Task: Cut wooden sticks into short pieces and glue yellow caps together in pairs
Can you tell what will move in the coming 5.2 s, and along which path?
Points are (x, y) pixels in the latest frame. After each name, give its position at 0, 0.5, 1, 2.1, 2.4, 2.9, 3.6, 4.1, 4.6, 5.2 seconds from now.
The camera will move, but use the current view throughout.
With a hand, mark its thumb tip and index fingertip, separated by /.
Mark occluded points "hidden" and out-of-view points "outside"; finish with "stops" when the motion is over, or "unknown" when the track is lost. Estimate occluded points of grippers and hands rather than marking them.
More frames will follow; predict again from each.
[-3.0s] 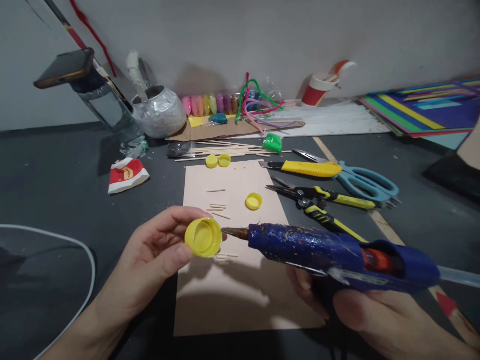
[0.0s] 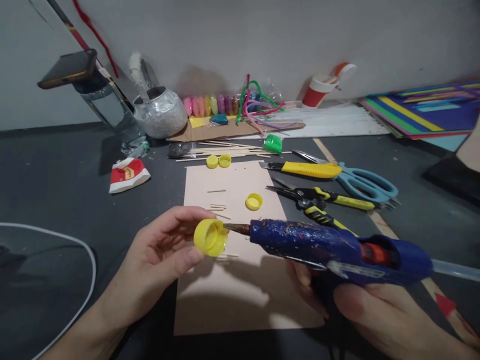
yellow bottle cap: (211, 237) (208, 236) (182, 206) outside (43, 169) (188, 222) (219, 235) (226, 244) (229, 250) (229, 252)
yellow bottle cap: (253, 202) (253, 202) (253, 202) (253, 202) (252, 203) (250, 203) (248, 238) (249, 251) (244, 252) (244, 254)
blue hot glue gun: (337, 253) (335, 252) (334, 251) (152, 174) (159, 175) stops
left hand: (198, 244)/(206, 216) (196, 240)/(203, 214) (176, 215)/(172, 188) outside (45, 172)/(40, 159) (183, 226)/(185, 205) (215, 239)/(217, 221) (232, 253)/(224, 227) (231, 258)/(227, 234) (228, 259)/(228, 235)

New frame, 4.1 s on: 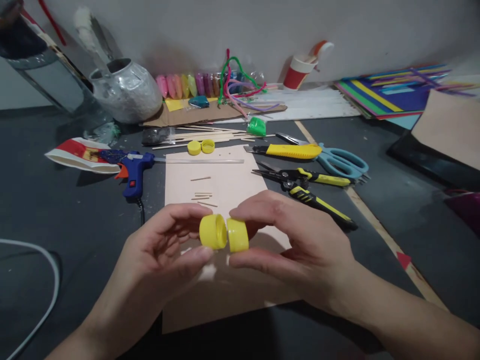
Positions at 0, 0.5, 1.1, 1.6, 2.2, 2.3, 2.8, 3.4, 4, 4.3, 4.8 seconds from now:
yellow bottle cap: (213, 231) (216, 237) (216, 240) (216, 242) (215, 242) (215, 240) (214, 238) (214, 239) (214, 240) (215, 239) (210, 236)
yellow bottle cap: (238, 235) (234, 238) (233, 240) (234, 242) (232, 242) (232, 241) (229, 239) (231, 240) (232, 240) (232, 240) (226, 236)
left hand: (219, 240)/(209, 213) (219, 245)/(214, 220) (216, 247)/(215, 221) (216, 251)/(216, 226) (216, 248)/(214, 228) (217, 249)/(215, 228) (217, 248)/(211, 222) (218, 251)/(213, 225) (217, 249)/(214, 225) (217, 251)/(214, 225) (215, 238)/(214, 220)
right hand: (227, 269)/(232, 223) (224, 272)/(233, 226) (225, 274)/(234, 228) (226, 275)/(232, 229) (228, 266)/(231, 234) (228, 264)/(231, 233) (226, 263)/(227, 228) (228, 263)/(231, 231) (227, 263)/(232, 232) (227, 263)/(231, 232) (225, 258)/(225, 228)

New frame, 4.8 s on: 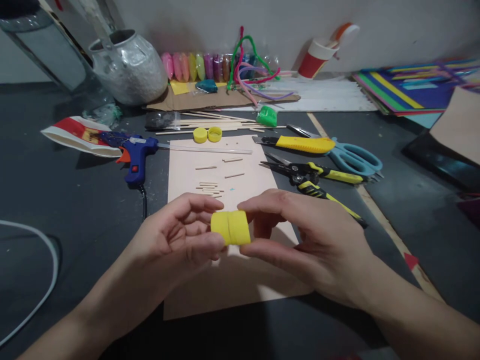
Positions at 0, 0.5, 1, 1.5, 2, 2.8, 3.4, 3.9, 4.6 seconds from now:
left hand: (226, 229)/(224, 210) (231, 237)/(224, 216) (229, 233)/(224, 210) (229, 231)/(224, 219) (222, 215)/(226, 221) (228, 229)/(227, 219) (229, 229)/(229, 221) (224, 222)/(228, 210) (228, 224)/(228, 219)
right hand: (236, 250)/(236, 219) (235, 252)/(240, 225) (236, 240)/(240, 223) (234, 246)/(238, 224) (234, 246)/(231, 214) (233, 246)/(231, 211) (229, 248)/(235, 228) (231, 245)/(232, 213) (229, 249)/(235, 232)

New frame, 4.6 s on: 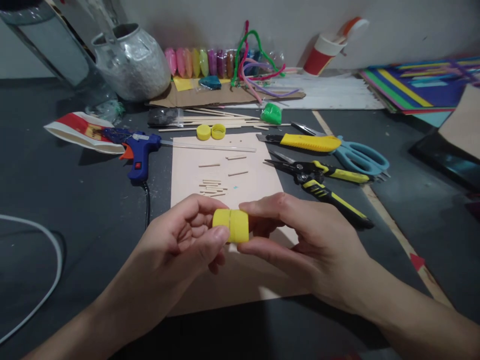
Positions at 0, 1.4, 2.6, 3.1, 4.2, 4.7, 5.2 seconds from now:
yellow bottle cap: (221, 224) (222, 222) (228, 226) (227, 226) (225, 217) (223, 218) (224, 214)
yellow bottle cap: (239, 226) (240, 223) (248, 226) (247, 227) (245, 220) (241, 222) (243, 216)
left hand: (234, 222)/(233, 217) (234, 231)/(225, 206) (228, 243)/(231, 214) (233, 240)/(232, 210) (232, 225)/(220, 203) (226, 217)/(224, 217) (225, 207)/(222, 206)
right hand: (236, 247)/(240, 230) (235, 245)/(240, 224) (242, 249)/(241, 216) (240, 254)/(243, 220) (237, 241)/(242, 207) (233, 237)/(240, 219) (239, 232)/(241, 208)

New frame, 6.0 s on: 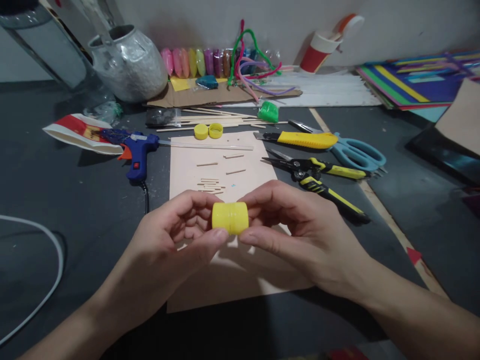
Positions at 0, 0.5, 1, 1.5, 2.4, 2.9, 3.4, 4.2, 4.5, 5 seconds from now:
yellow bottle cap: (221, 217) (219, 219) (220, 216) (216, 221) (214, 221) (219, 216) (219, 218) (214, 215) (188, 188) (188, 185)
yellow bottle cap: (239, 218) (237, 220) (239, 213) (235, 221) (232, 224) (238, 217) (237, 220) (246, 218) (258, 187) (248, 196)
left hand: (233, 226)/(227, 208) (231, 228)/(227, 211) (216, 207)/(227, 215) (223, 216)/(225, 221) (225, 220)/(226, 211) (225, 223)/(224, 200) (232, 230)/(222, 200) (217, 221)/(216, 196) (198, 194)/(182, 171) (198, 195)/(182, 168)
right hand: (233, 232)/(237, 213) (228, 238)/(236, 221) (237, 229)/(236, 205) (230, 238)/(232, 213) (229, 246)/(224, 215) (232, 237)/(229, 210) (234, 244)/(232, 209) (242, 237)/(240, 206) (257, 198)/(255, 173) (254, 203)/(243, 191)

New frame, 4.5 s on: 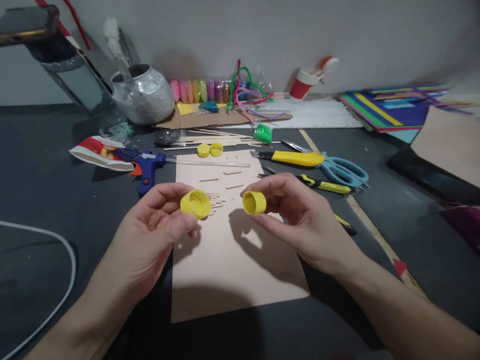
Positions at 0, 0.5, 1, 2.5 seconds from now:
yellow bottle cap: (196, 205) (195, 202) (172, 190) hidden
yellow bottle cap: (253, 203) (245, 210) (247, 211) hidden
blue hot glue gun: (147, 165) (147, 165) (147, 165) (123, 151)
left hand: (204, 210)/(191, 190) (204, 211)/(190, 187) (181, 195)/(167, 174) unknown
right hand: (252, 213)/(251, 192) (251, 216)/(241, 205) (271, 195)/(260, 188) (124, 169)/(137, 162)

